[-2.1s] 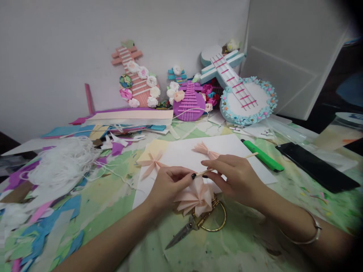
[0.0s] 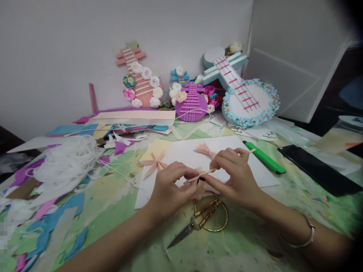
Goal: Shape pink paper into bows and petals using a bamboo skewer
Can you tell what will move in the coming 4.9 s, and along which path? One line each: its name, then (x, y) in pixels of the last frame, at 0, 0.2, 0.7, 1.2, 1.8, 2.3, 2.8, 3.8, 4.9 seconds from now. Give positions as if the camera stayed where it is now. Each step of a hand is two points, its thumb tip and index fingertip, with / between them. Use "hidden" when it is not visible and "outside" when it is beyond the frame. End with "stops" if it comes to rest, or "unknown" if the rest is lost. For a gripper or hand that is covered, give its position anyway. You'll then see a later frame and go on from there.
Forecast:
pink paper flower: (197, 187) (197, 181) (198, 182) (198, 181) (196, 180) (198, 185) (200, 197) (200, 183) (197, 179)
left hand: (193, 179)/(200, 178) (193, 179)/(199, 180) (197, 180)/(201, 182) (196, 185)/(202, 183) (194, 185)/(197, 186) (194, 188)/(197, 191) (197, 185)/(199, 189) (196, 182)/(203, 181) (195, 179)/(199, 181)
right hand: (205, 173)/(215, 173) (206, 175)/(214, 172) (206, 176)/(214, 173) (207, 177)/(214, 176) (206, 183)/(214, 179) (205, 182)/(213, 177) (204, 179)/(213, 175) (208, 173)/(214, 173) (207, 173)/(213, 173)

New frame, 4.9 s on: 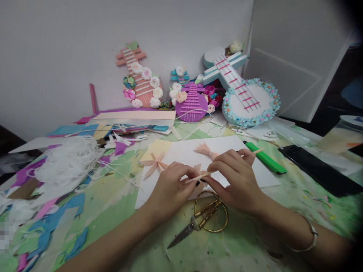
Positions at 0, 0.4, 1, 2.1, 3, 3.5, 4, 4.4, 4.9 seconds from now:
pink paper flower: (197, 180) (197, 179) (197, 179) (198, 181) (198, 184) (194, 192) (192, 192) (190, 188) (192, 187)
bamboo skewer: (222, 168) (221, 168) (222, 167) (221, 168) (220, 170) stops
left hand: (195, 180)/(199, 181) (195, 178)/(197, 180) (195, 177)/(199, 176) (196, 180)/(201, 177) (196, 182)/(198, 184) (201, 177)/(199, 172) (198, 172)/(191, 174) (190, 168)/(185, 170) (192, 167)/(186, 171)
right hand: (207, 173)/(213, 174) (205, 175)/(215, 176) (203, 173)/(216, 176) (205, 176)/(216, 178) (205, 178)/(212, 180) (204, 182)/(209, 178) (203, 182)/(209, 182) (202, 182)/(209, 181) (204, 180)/(211, 179)

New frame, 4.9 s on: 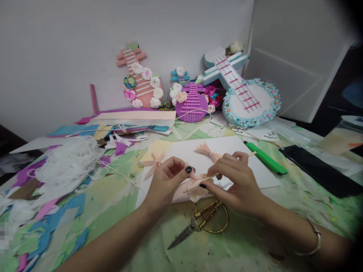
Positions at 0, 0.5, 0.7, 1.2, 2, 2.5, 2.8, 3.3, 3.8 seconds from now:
left hand: (193, 168)/(187, 172) (196, 177)/(193, 164) (198, 179)/(196, 171) (198, 178)/(198, 179) (201, 179)/(200, 180) stops

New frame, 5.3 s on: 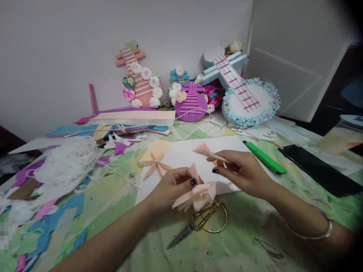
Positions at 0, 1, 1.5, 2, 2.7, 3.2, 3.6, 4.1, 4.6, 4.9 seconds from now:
pink paper flower: (196, 193) (208, 192) (206, 193) (203, 192) (204, 207) (206, 196) (207, 187) (203, 190) (204, 194) (199, 194)
bamboo skewer: (226, 161) (223, 177) (222, 180) (220, 179) (219, 189) (218, 180) (222, 174) (219, 180) (220, 178) (219, 174)
left hand: (201, 180)/(200, 184) (207, 191)/(203, 187) (203, 186)/(198, 183) (200, 185)/(193, 182) (211, 200)/(200, 189) (206, 188)/(201, 179) (193, 178)/(193, 178) (196, 181)/(195, 185) (200, 179)/(194, 174) (201, 181)/(198, 178)
right hand: (216, 169)/(208, 160) (212, 180)/(212, 184) (209, 184)/(208, 183) (209, 187)/(211, 188) (213, 200)/(219, 196) (212, 189)/(217, 189) (211, 179)/(218, 182) (212, 187)/(212, 187) (208, 184)/(210, 187) (210, 177)/(199, 173)

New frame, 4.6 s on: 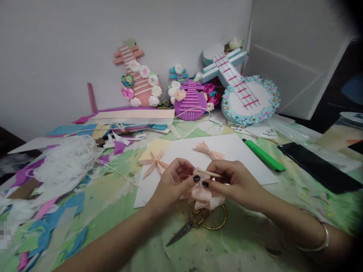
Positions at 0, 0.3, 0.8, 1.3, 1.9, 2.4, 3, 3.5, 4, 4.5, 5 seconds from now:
bamboo skewer: (219, 176) (218, 172) (219, 171) (222, 170) (227, 169) (224, 168) (227, 168) (225, 171) (224, 170) (225, 169) (221, 168)
left hand: (199, 178)/(193, 172) (200, 180)/(198, 177) (201, 182)/(192, 179) (202, 182)/(202, 177) (198, 174)/(198, 181) (196, 178)/(200, 176) (196, 180)/(203, 179) (195, 180)/(202, 179) (195, 182)/(204, 180) (198, 182)/(205, 178) (197, 181)/(206, 177)
right hand: (207, 183)/(210, 185) (209, 175)/(199, 172) (210, 176)/(201, 174) (212, 174)/(203, 170) (210, 175)/(204, 174) (210, 174)/(204, 171) (211, 173)/(208, 174) (211, 175)/(208, 177) (206, 176)/(211, 180) (207, 176)/(211, 178) (210, 176)/(214, 178)

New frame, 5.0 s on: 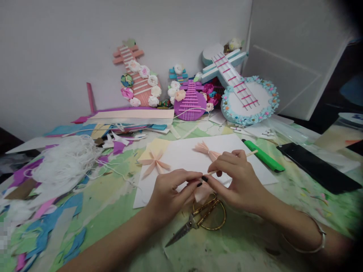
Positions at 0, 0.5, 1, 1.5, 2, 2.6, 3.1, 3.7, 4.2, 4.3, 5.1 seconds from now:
pink paper flower: (202, 190) (201, 186) (199, 184) (197, 174) (200, 181) (201, 179) (200, 176) (200, 180) (201, 177) (200, 178) (199, 183)
left hand: (197, 181)/(205, 177) (195, 182)/(200, 175) (196, 182)/(200, 166) (192, 185)/(205, 177) (193, 188)/(200, 183) (194, 187)/(204, 183) (196, 183)/(199, 184) (194, 183)/(198, 187) (194, 183)/(201, 179) (194, 183)/(201, 180) (196, 185)/(197, 181)

